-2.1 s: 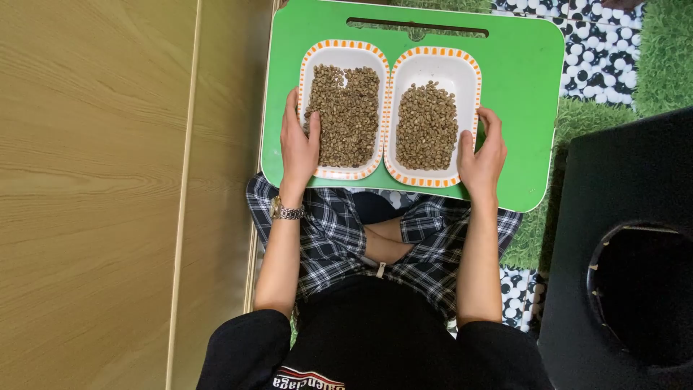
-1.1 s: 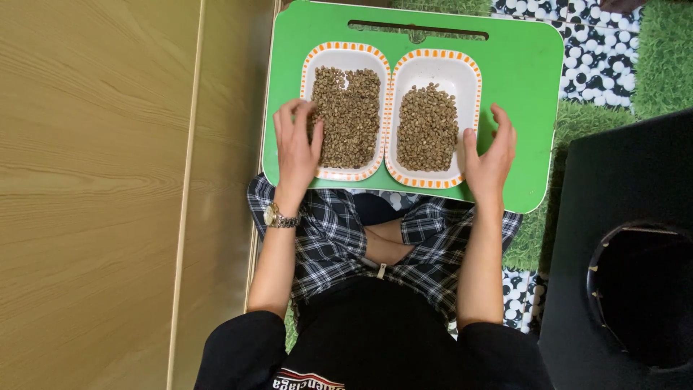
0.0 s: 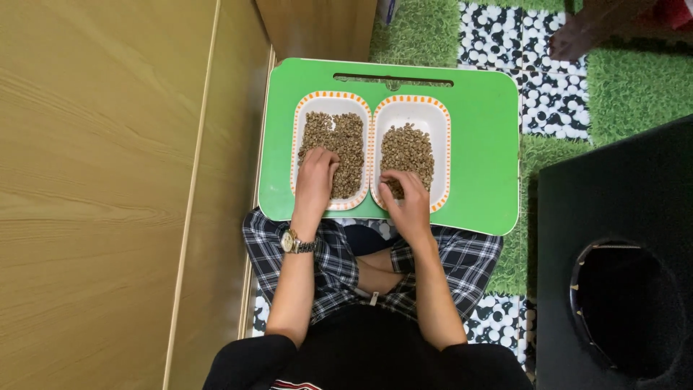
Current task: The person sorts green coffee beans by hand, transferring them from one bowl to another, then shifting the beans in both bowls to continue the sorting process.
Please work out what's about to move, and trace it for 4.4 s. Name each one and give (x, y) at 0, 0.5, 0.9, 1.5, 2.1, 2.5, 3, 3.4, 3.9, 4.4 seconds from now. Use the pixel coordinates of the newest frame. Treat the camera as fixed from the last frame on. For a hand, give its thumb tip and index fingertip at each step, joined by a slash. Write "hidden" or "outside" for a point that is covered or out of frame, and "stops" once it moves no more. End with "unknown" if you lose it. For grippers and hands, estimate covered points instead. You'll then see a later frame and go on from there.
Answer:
green coffee bean: (335, 160) (355, 181) (378, 185) (401, 184) (409, 184) hidden hidden hidden hidden hidden
left hand: (339, 164)/(338, 163) (353, 181)/(354, 177) (379, 188)/(379, 183) (400, 184)/(400, 182) (405, 183)/(401, 185) (404, 185)/(401, 179) (312, 174)/(314, 168) stops
right hand: (383, 183)/(383, 176) (371, 191)/(370, 182) (379, 192)/(378, 182) (402, 189)/(400, 185) (418, 187)/(418, 185) (415, 184)/(416, 185) (359, 173)/(353, 161) (326, 154)/(317, 144) (323, 154)/(322, 150) (334, 148)/(325, 148)

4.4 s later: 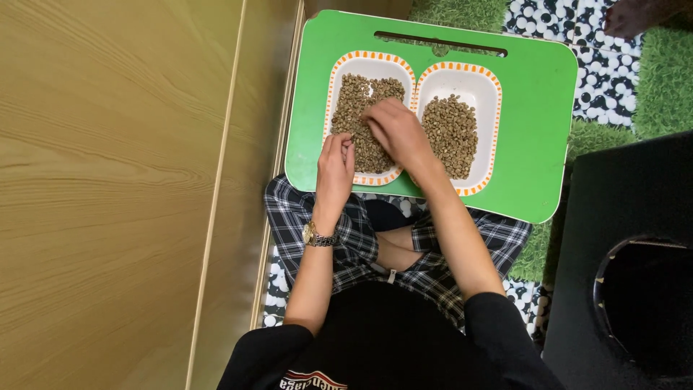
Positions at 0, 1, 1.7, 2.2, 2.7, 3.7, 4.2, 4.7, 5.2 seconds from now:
green coffee bean: (353, 138) (366, 143) (364, 148) (368, 147) (372, 151) (442, 159) (443, 160) (444, 162) (450, 160)
green coffee bean: (364, 117) (447, 163) (447, 170) (421, 175) (413, 176) hidden hidden hidden hidden
left hand: (351, 146)/(351, 137) (358, 148)/(365, 137) (358, 149)/(359, 138) (362, 148)/(358, 136) (367, 149)/(359, 139) (440, 159)/(439, 155) (441, 161)/(442, 156) (444, 162)/(446, 157) (451, 163)/(455, 155)
right hand: (373, 119)/(363, 118) (452, 168)/(447, 161) (451, 175)/(448, 169) (425, 176)/(422, 170) (415, 180)/(416, 172) (443, 165)/(445, 162) (442, 167)/(446, 164) (441, 169)/(444, 166) (446, 167)/(450, 163)

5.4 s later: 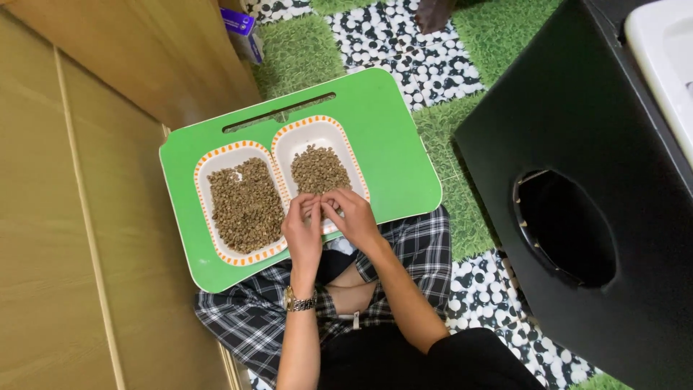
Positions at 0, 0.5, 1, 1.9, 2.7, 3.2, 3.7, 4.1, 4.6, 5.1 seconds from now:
left hand: (319, 203)/(316, 196) (320, 212)/(322, 196) (255, 251)/(252, 240) (202, 290)/(202, 284) (211, 260)/(204, 254) (227, 233)/(217, 225) (222, 225)/(222, 228) (221, 228)/(220, 221) (251, 217)/(250, 216) (317, 195)/(317, 196)
right hand: (325, 204)/(322, 202) (331, 202)/(329, 197) (269, 225)/(263, 213) (238, 222)/(240, 217) (231, 225)/(236, 218) (242, 216)/(250, 213) (298, 201)/(299, 201) (322, 190)/(323, 189) (321, 188)/(323, 186) (319, 192)/(322, 193)

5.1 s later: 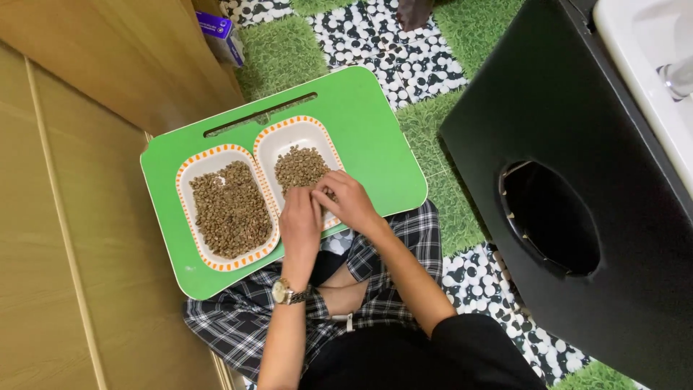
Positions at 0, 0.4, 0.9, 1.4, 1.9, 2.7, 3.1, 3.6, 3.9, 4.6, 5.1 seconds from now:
left hand: (314, 196)/(314, 198) (315, 198)/(313, 198) (306, 211)/(300, 211) (213, 247)/(213, 246) (216, 243)/(207, 233) (218, 232)/(216, 226) (223, 229)/(220, 227) (224, 229)/(221, 229) (222, 229)/(219, 229) (282, 216)/(281, 215) (309, 205)/(307, 204)
right hand: (315, 193)/(318, 195) (318, 196)/(318, 195) (320, 200)/(317, 197) (294, 206)/(293, 202) (236, 224)/(223, 214) (243, 219)/(236, 213) (238, 218)/(239, 212) (233, 217)/(236, 216) (237, 219)/(242, 217) (308, 204)/(306, 201) (320, 201)/(318, 197)

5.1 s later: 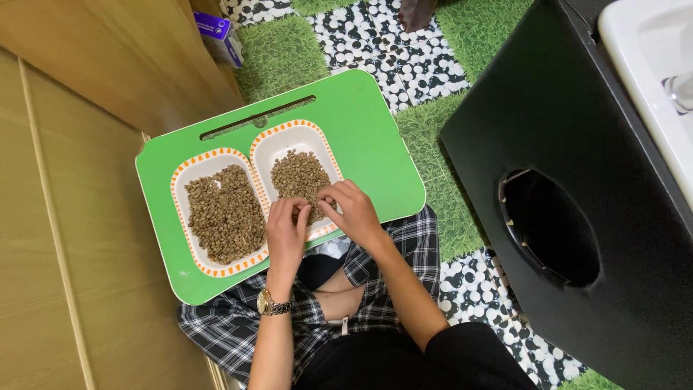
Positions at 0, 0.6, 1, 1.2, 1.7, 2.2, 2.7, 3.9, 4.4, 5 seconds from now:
left hand: (309, 207)/(307, 206) (317, 206)/(312, 208) (261, 230)/(259, 232) (233, 239)/(228, 237) (225, 243)/(208, 231) (224, 245)/(211, 231) (217, 246)/(208, 234) (224, 236)/(215, 228) (215, 234)/(210, 226) (214, 229)/(213, 224)
right hand: (321, 203)/(318, 199) (324, 201)/(321, 198) (291, 210)/(289, 205) (271, 217)/(268, 209) (238, 230)/(229, 207) (234, 234)/(229, 219) (230, 230)/(226, 224) (281, 212)/(281, 210) (295, 210)/(295, 209) (297, 208)/(298, 208)

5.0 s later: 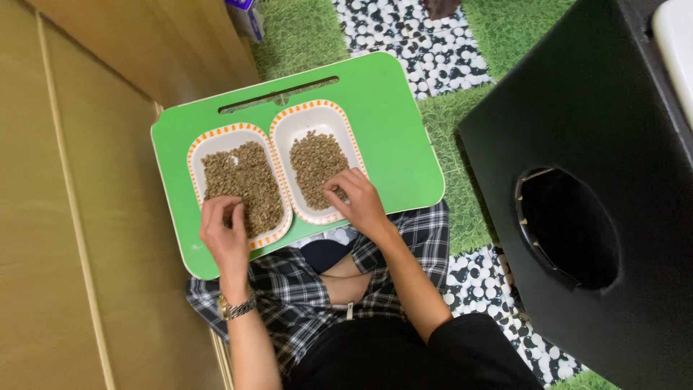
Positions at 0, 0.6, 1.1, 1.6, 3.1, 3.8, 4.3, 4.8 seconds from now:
left hand: (242, 205)/(242, 200) (315, 187)/(310, 184) (318, 193)/(312, 189) (240, 208)/(236, 198) (243, 257)/(243, 252) (244, 273)/(238, 269) (245, 276)/(238, 274) (247, 277)/(242, 278)
right hand: (326, 190)/(327, 190) (324, 195)/(325, 188) (325, 194)/(323, 193) (327, 193)/(330, 192) (293, 201)/(290, 193) (292, 196)/(294, 193) (296, 197)/(300, 192) (299, 193)/(300, 185)

